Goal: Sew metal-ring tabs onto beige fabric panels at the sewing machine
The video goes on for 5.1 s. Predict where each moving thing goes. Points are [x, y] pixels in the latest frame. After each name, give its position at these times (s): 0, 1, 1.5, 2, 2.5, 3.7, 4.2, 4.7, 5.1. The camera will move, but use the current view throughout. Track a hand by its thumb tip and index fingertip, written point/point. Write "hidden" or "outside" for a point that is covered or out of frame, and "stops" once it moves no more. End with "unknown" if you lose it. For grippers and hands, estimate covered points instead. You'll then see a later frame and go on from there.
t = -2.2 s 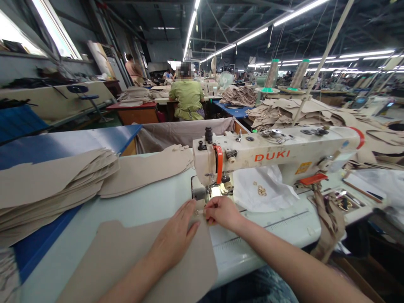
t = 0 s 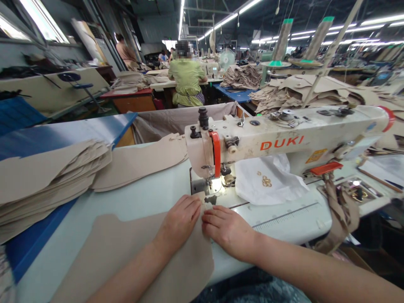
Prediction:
beige fabric panel: [140, 251] [145, 238] [146, 229] [146, 223] [141, 235] [140, 250] [156, 225] stops
left hand: [200, 205]/[205, 209] [202, 208]/[207, 207] [202, 208]/[206, 206] [199, 208]/[205, 205] [199, 209]/[206, 205] [201, 207]/[206, 204] [208, 190]/[213, 190] stops
right hand: [205, 232]/[205, 233] [205, 236]/[205, 236] [205, 233]/[201, 229] [203, 230]/[200, 229] [202, 232]/[202, 227] [206, 216]/[205, 214] [213, 199]/[212, 198] stops

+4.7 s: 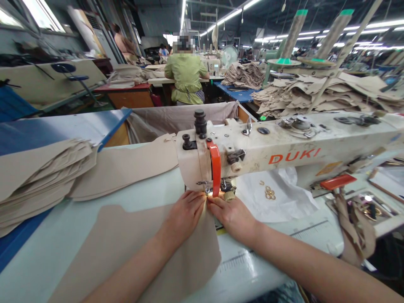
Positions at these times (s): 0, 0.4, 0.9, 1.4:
beige fabric panel: [142, 244] [141, 247] [138, 255] [138, 246]
left hand: [205, 201]/[210, 200] [205, 201]/[209, 201] [203, 208]/[208, 200] [201, 209]/[208, 199]
right hand: [210, 210]/[209, 210] [210, 212]/[208, 208] [210, 223]/[207, 218] [209, 221]/[207, 216]

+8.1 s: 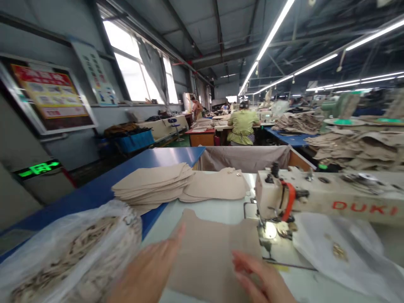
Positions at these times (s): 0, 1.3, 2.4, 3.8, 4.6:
small beige fabric tab: hidden [265, 231] [266, 241] [263, 248] [261, 257]
small gold metal ring: hidden hidden [274, 243] [268, 249] [263, 258]
left hand: [150, 258]/[175, 226] [270, 236]/[266, 237] [263, 241]/[265, 242] [266, 241]/[264, 248] [258, 260]/[257, 256]
right hand: [250, 282]/[240, 257] [348, 248]/[333, 241] [289, 253]/[276, 248] [269, 250]/[269, 253] [263, 262]/[266, 264]

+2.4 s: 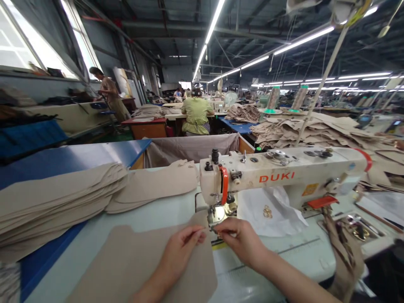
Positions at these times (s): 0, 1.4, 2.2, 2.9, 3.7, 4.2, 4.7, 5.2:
beige fabric panel: [148, 265] [148, 265] [148, 265] [148, 265] [148, 265] [148, 265] [147, 267] [143, 282]
small beige fabric tab: [205, 230] [201, 239] [201, 248] [203, 240] [205, 238] [204, 238] [211, 237] [205, 235]
small gold metal ring: [212, 229] [206, 238] [203, 248] [206, 240] [208, 238] [207, 238] [207, 239] [202, 236]
left hand: [201, 232]/[205, 230] [202, 233]/[203, 238] [198, 252]/[197, 249] [203, 243]/[199, 240] [204, 240]/[205, 238] [204, 240]/[208, 243] [198, 238]/[203, 222] [199, 242]/[204, 236]
right hand: [224, 233]/[214, 233] [206, 239]/[208, 240] [202, 252]/[207, 251] [210, 239]/[211, 248] [209, 238]/[208, 245] [211, 240]/[207, 246] [216, 241]/[214, 244] [211, 238]/[209, 241]

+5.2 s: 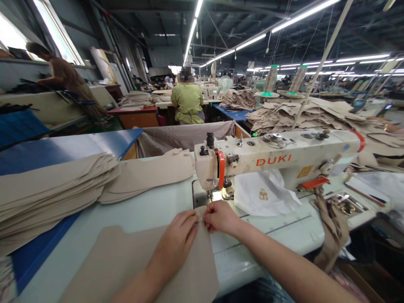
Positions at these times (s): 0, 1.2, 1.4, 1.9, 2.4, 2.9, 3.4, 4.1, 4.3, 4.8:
beige fabric panel: [142, 265] [145, 260] [146, 260] [146, 257] [145, 258] [146, 258] [145, 263] [161, 239] [162, 234] [162, 231]
left hand: [196, 226]/[201, 220] [203, 219]/[206, 224] [202, 219]/[206, 223] [205, 219]/[208, 223] [206, 217]/[208, 221] [206, 219]/[207, 223] [203, 221]/[209, 220] [212, 206]/[216, 206] [212, 202]/[216, 204] [212, 199]/[214, 202]
right hand: [208, 222]/[206, 224] [210, 246]/[211, 243] [208, 241]/[209, 241] [208, 245]/[207, 244] [208, 244]/[207, 243] [208, 243]/[208, 243] [208, 230]/[208, 230] [215, 215]/[215, 215] [215, 210]/[214, 210] [215, 208]/[214, 209]

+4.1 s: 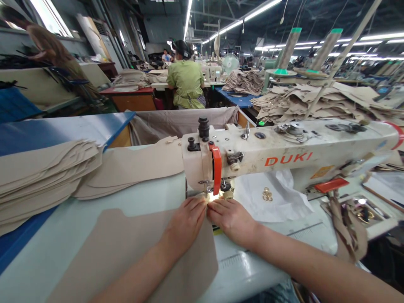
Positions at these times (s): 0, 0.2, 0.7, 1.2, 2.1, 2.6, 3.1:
beige fabric panel: [142, 248] [144, 242] [144, 237] [144, 239] [143, 238] stops
left hand: [206, 210]/[210, 208] [207, 204]/[211, 205] [206, 200]/[209, 202] [205, 201]/[209, 201] [200, 208]/[209, 202] [202, 205]/[209, 199] [202, 203]/[209, 199]
right hand: [209, 218]/[209, 217] [210, 212]/[209, 212] [210, 210]/[208, 210] [210, 212]/[209, 211] stops

